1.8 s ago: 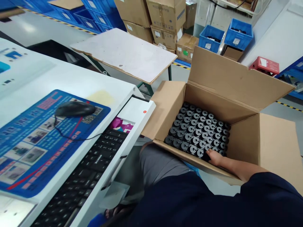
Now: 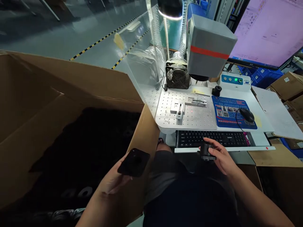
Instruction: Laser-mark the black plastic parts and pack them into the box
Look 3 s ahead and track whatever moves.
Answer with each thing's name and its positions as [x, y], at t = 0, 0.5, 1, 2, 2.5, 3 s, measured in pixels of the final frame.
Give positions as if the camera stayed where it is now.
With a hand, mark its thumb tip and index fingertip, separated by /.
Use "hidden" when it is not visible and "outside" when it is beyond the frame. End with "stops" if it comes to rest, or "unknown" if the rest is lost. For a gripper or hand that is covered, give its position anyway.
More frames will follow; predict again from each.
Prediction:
black plastic flanged part: [206, 151] [194, 111] [190, 109] [191, 108] stops
black plastic flanged part: [134, 163] [129, 158] [125, 154] [125, 155] [124, 152] hidden
right hand: [209, 149]/[204, 140] [194, 115]/[192, 105] [188, 112]/[190, 103] [188, 112]/[194, 105] [193, 116]/[200, 108] [205, 152]/[201, 142]

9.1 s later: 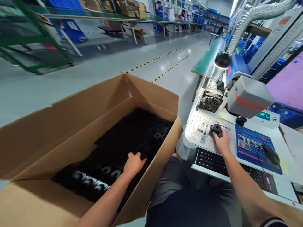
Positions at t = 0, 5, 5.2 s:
black plastic flanged part: hidden [247, 205] [227, 182]
black plastic flanged part: hidden [225, 193] [207, 184]
left hand: [146, 158]/[141, 157] [222, 192]/[220, 197] [204, 185]/[208, 180]
right hand: [215, 133]/[218, 128] [238, 216]/[244, 192] [223, 189]/[226, 172]

